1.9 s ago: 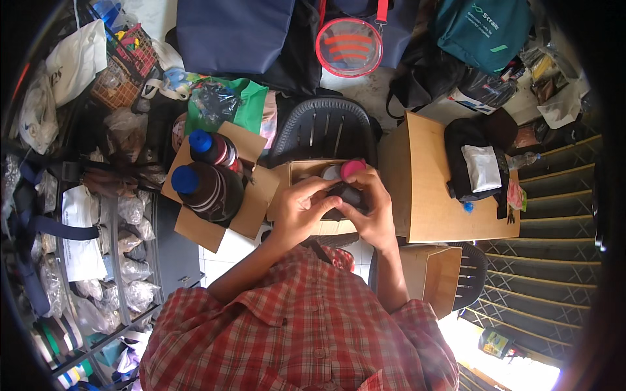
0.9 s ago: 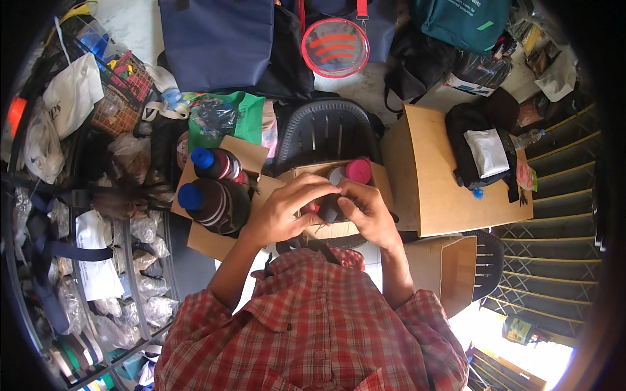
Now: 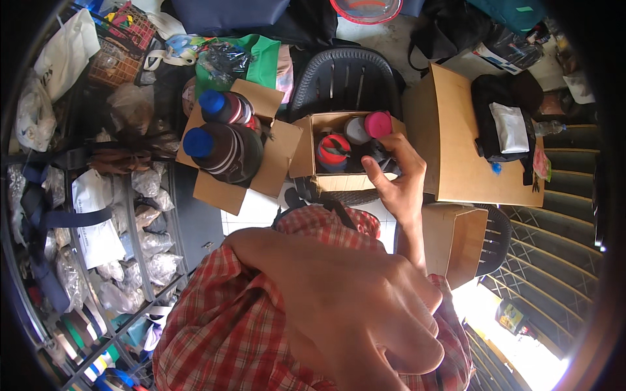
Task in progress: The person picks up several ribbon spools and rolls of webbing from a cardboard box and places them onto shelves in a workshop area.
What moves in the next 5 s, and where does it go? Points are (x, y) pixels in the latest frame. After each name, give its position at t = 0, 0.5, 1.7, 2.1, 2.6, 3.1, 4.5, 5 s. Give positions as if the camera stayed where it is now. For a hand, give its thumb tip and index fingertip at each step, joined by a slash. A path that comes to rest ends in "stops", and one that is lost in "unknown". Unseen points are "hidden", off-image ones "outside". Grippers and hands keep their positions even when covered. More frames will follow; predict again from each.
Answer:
black webbing roll: (375, 155) (351, 157) (360, 164) (408, 144) (423, 136) (434, 142) (404, 120) (402, 117)
left hand: (401, 385)/outside (260, 373)/outside (298, 160)/(318, 172) (392, 144)/(395, 129) (412, 148)/(417, 122) (426, 157)/(446, 126) (400, 136)/(415, 111) (384, 130)/(406, 107)
right hand: (361, 161)/(378, 148) (338, 161)/(356, 152) (352, 173)/(370, 156) (404, 158)/(411, 132) (426, 138)/(418, 112) (438, 142)/(424, 88) (412, 126)/(397, 85) (409, 123)/(393, 94)

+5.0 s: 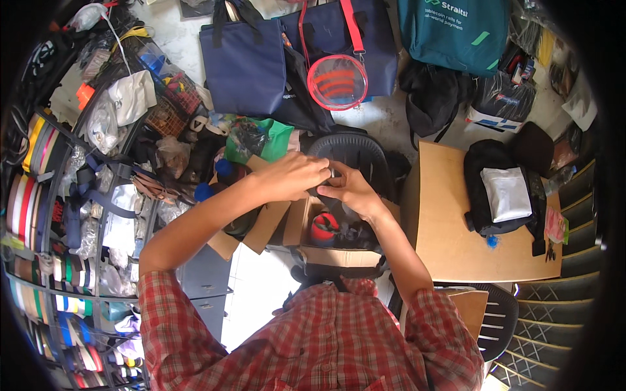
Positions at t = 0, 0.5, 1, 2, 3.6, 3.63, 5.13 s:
black webbing roll: (321, 184) (320, 183) (314, 184) (314, 175) (275, 308) (276, 308) (235, 359)
left hand: (305, 195)/(321, 176) (311, 199)/(324, 179) (310, 198)/(317, 173) (315, 183)/(310, 164) (237, 351)/(233, 307) (220, 368)/(226, 321) unknown
right hand: (320, 188)/(321, 167) (322, 188)/(329, 165) (316, 192)/(320, 176) (317, 182)/(320, 162) (269, 311)/(272, 308) (268, 312)/(271, 308) (235, 361)/(235, 357)

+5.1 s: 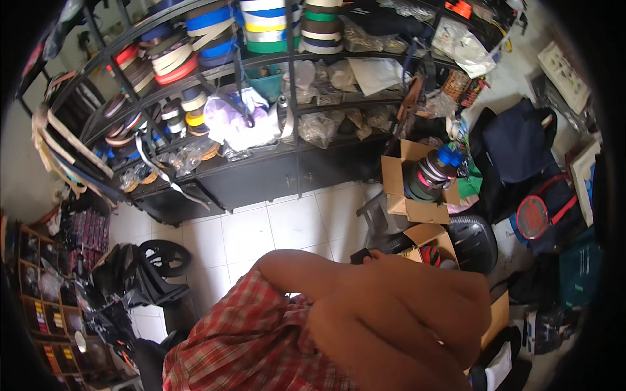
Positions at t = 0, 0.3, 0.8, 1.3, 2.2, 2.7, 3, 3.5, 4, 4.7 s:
black webbing roll: (361, 257) (378, 254) (384, 249) (368, 226) (318, 226) (366, 209) (407, 205) (418, 228) (423, 233) (452, 254)
left hand: outside/(429, 382) outside/(454, 369) (427, 231)/(440, 223) (365, 234)/(364, 216) (292, 243)/(314, 197) (239, 198)/(341, 133) (407, 230)/(422, 188) (415, 231)/(427, 216) (415, 239)/(430, 225) (448, 261)/(465, 252)
right hand: (362, 259)/(358, 256) (366, 263)/(363, 260) (380, 249)/(384, 231) (373, 234)/(386, 202) (321, 226)/(317, 196) (370, 210)/(369, 178) (410, 206)/(409, 173) (413, 223)/(407, 207) (423, 233)/(417, 229) (451, 258)/(451, 235)

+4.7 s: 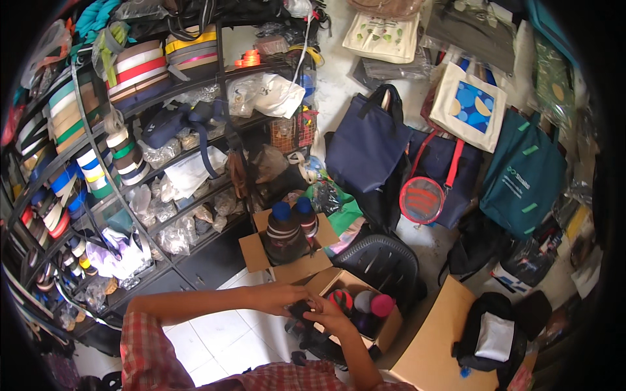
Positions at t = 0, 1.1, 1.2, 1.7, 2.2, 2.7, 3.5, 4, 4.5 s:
black webbing roll: (299, 310) (156, 390) outside (136, 377) (123, 369) (122, 375) (182, 371) (214, 372) (235, 380)
left hand: (291, 320)/(308, 302) outside/(152, 388) outside/(153, 389) (144, 386)/(133, 376) (128, 378)/(120, 365) (127, 386)/(120, 370) (177, 389)/(170, 371) outside/(205, 376) outside/(218, 374)
right hand: (301, 313)/(301, 289) (153, 390)/(147, 379) (150, 390)/(146, 382) (133, 376)/(132, 374) (115, 367)/(117, 363) (117, 376)/(122, 366) (178, 361)/(178, 349) (213, 363)/(212, 353) (225, 378)/(229, 364)

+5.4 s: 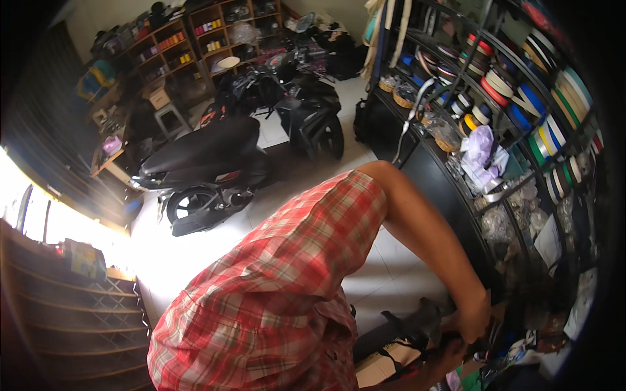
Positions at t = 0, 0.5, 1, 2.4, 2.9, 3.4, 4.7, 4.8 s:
black webbing roll: (451, 338) (426, 379) (441, 388) (539, 318) (576, 301) hidden (516, 305) (511, 303)
left hand: (440, 332)/(457, 335) (424, 369)/(434, 375) (430, 386)/outside (542, 311)/(552, 316) unknown
right hand: (461, 339)/(466, 329) (433, 382)/(447, 374) outside/(454, 390) (493, 348)/(489, 351) outside unknown

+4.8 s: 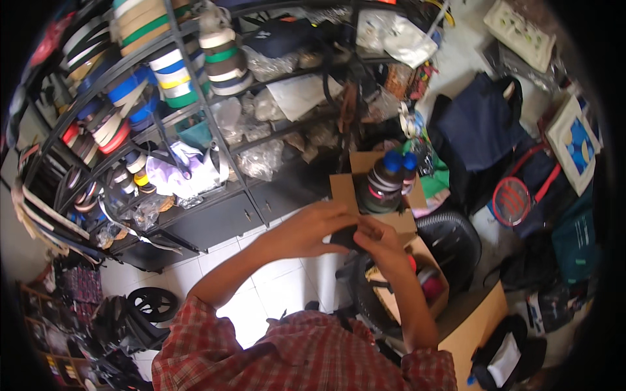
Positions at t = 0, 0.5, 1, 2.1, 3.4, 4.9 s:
black webbing roll: (345, 238) (336, 242) (333, 243) (361, 300) (427, 286) (221, 335)
left hand: (346, 252)/(359, 219) (332, 255)/(343, 220) (324, 257)/(334, 232) (348, 311)/(372, 282) (429, 291)/(429, 274) (229, 344)/(209, 330)
right hand: (354, 237)/(350, 217) (342, 239)/(339, 216) (340, 240)/(339, 218) (366, 293)/(359, 275) (422, 298)/(432, 268) (234, 341)/(220, 322)

